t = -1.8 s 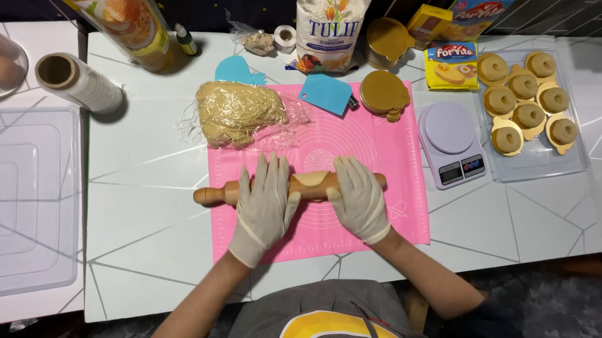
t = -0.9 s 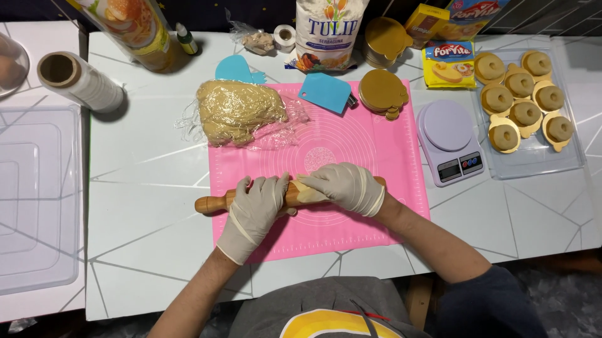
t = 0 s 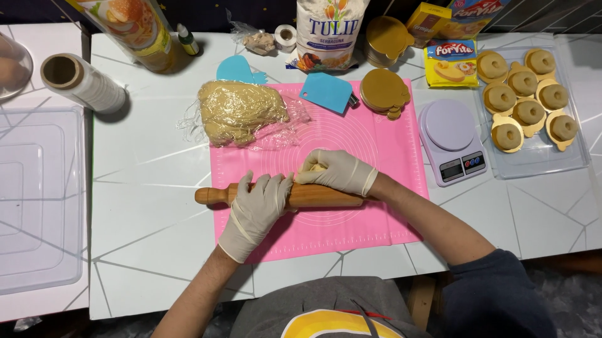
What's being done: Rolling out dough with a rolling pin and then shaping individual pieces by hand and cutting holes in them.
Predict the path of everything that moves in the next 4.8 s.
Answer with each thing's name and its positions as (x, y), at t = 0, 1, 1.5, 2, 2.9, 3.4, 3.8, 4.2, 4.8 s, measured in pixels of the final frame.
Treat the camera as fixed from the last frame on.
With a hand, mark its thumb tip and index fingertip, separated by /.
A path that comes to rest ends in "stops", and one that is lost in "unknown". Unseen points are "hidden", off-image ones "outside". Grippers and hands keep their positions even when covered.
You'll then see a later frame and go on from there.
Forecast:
wooden rolling pin: (292, 195) (292, 222) (271, 232) (270, 206) (274, 198) (249, 184) (229, 199) (258, 215) (271, 233)
small piece of dough: (311, 173) (332, 162) (325, 181) (316, 167) (316, 167) (318, 162) (315, 171) stops
left hand: (288, 203)/(288, 178) (274, 211)/(284, 202) (262, 198)/(250, 185) (272, 191)/(277, 186) (282, 180)/(279, 181) (249, 163)/(254, 166) (212, 182)/(229, 181) (240, 219)/(253, 202) (243, 224)/(263, 221)
right hand: (294, 184)/(302, 174) (322, 139)/(330, 129) (307, 167)/(308, 159) (328, 202)/(316, 179) (310, 205)/(309, 183) (337, 161)/(332, 154) (320, 167)/(325, 160) (327, 174)/(337, 172) (326, 193)/(305, 180)

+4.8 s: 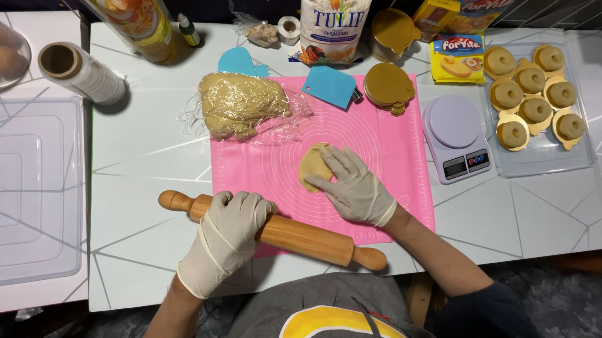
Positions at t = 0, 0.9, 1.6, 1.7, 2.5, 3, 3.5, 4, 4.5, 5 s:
wooden rolling pin: (271, 230) (305, 182) (308, 179) (305, 168) (307, 158) (310, 170) (304, 140) (301, 138) (302, 115) (293, 140)
small piece of dough: (315, 167) (323, 156) (323, 156) (322, 152) (318, 174) (325, 162) (318, 167) (318, 167) (314, 160) (313, 169)
left hand: (243, 221)/(263, 218) (303, 202)/(316, 166) (316, 185)/(315, 148) (316, 161)/(312, 122) (311, 140)/(303, 102) (314, 174)/(300, 135) (304, 108)/(295, 74) (302, 152)/(293, 121) (293, 138)/(284, 96) (291, 163)/(279, 131)
right hand: (328, 190)/(306, 177) (345, 165)/(345, 148) (348, 171)/(342, 148) (346, 152)/(344, 128) (344, 144)/(349, 111) (343, 171)/(352, 139) (334, 103)/(344, 87) (337, 121)/(344, 100) (314, 174)/(310, 162) (315, 157)/(316, 119)

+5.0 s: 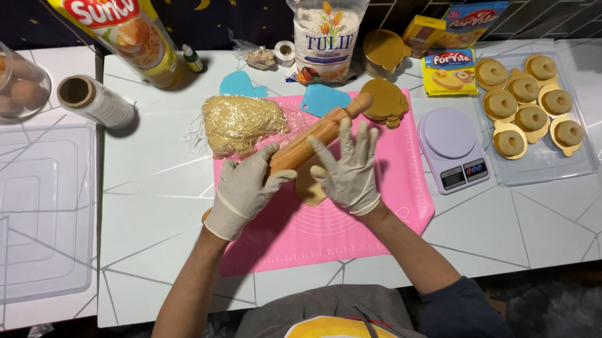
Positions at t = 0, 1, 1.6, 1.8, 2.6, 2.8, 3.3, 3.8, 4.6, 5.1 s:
wooden rolling pin: (290, 156) (167, 143) (172, 151) (179, 147) stops
small piece of dough: (309, 183) (314, 177) (315, 180) (315, 180) (320, 184) (319, 186) (332, 184) (334, 175) (351, 153) (330, 160)
small green bottle with white cap: (192, 59) (192, 59) (192, 59) (192, 59) (225, 49) (230, 50) stops
left hand: (289, 177)/(277, 147) (181, 143)/(149, 140) (184, 151)/(145, 142) (194, 101)/(178, 92) (236, 62)/(223, 52) (224, 51)/(218, 33) (339, 180)/(341, 179) (326, 157)/(334, 169) (348, 179)/(350, 165) (324, 150)/(318, 139)
right hand: (311, 171)/(311, 135) (313, 155)/(319, 149) (322, 159)/(320, 154) (332, 153)/(329, 148) (340, 161)/(337, 158) (334, 172)/(330, 165) (340, 167)/(349, 142) (339, 143)/(335, 143) (348, 118)/(348, 118) (328, 133)/(316, 135)

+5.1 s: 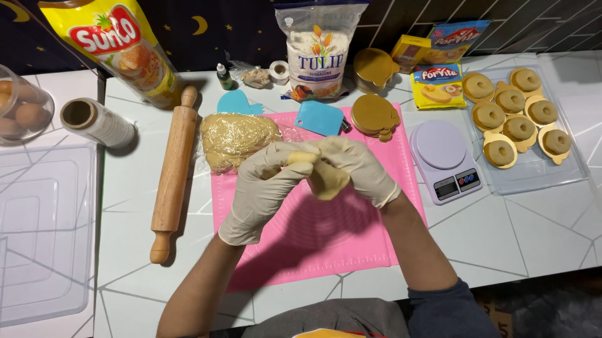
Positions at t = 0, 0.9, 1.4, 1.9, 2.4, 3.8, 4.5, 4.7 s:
small piece of dough: (325, 176) (344, 170) (324, 171) (347, 138) (323, 164) (340, 154) (287, 177) (301, 171)
left hand: (318, 167)/(312, 156) (345, 190)/(340, 166) (332, 177)/(323, 154) (333, 184)/(315, 134) (319, 175)/(319, 166) (311, 177)/(306, 134) (318, 177)/(308, 167) (330, 169)/(319, 147)
right hand: (322, 149)/(310, 151) (344, 161)/(344, 157) (334, 148)/(319, 163) (347, 153)/(335, 137) (326, 169)/(332, 133) (324, 163)/(318, 151) (313, 175)/(313, 165) (331, 167)/(328, 150)

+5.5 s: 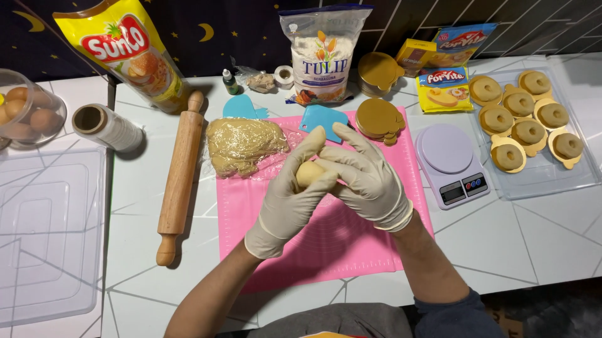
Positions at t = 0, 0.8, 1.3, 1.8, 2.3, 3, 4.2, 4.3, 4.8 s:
small piece of dough: (310, 175) (315, 210) (338, 215) (351, 206) (342, 209) (329, 213) (316, 229) (331, 221) (318, 223)
left hand: (334, 183)/(309, 133) (304, 186)/(288, 142) (321, 205)/(306, 152) (345, 252)/(334, 188) (324, 266)/(320, 175) (296, 223)/(297, 154) (280, 224)/(277, 153) (290, 245)/(285, 170) (289, 243)/(286, 164)
right hand: (314, 173)/(315, 159) (330, 221)/(308, 167) (357, 230)/(338, 161) (376, 175)/(349, 123) (361, 182)/(332, 133) (363, 183)/(329, 131) (352, 257)/(320, 192) (358, 209)/(334, 151) (336, 209)/(316, 161)

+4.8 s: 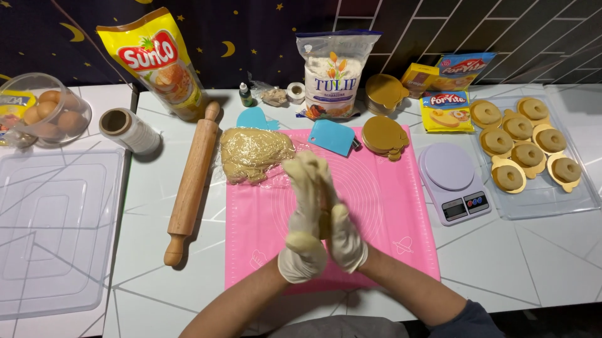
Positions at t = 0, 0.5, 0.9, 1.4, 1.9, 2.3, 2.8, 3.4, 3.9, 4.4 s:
small piece of dough: (325, 222) (320, 224) (318, 209) (315, 189) (311, 173) (311, 177) (304, 171) (330, 165) (338, 163) (333, 167)
left hand: (299, 235)/(299, 165) (286, 231)/(289, 157) (287, 171)/(293, 126) (286, 141)/(283, 112) (292, 135)/(292, 105) (291, 141)/(295, 107) (282, 149)/(288, 108) (320, 156)/(315, 117) (324, 168)/(316, 122) (329, 174)/(324, 127)
right hand: (342, 211)/(324, 167) (342, 221)/(325, 176) (338, 191)/(315, 155) (331, 176)/(317, 143) (328, 172)/(330, 143) (320, 182)/(323, 152) (319, 177)/(308, 141) (331, 171)/(323, 140) (325, 180)/(334, 160) (322, 194)/(331, 164)

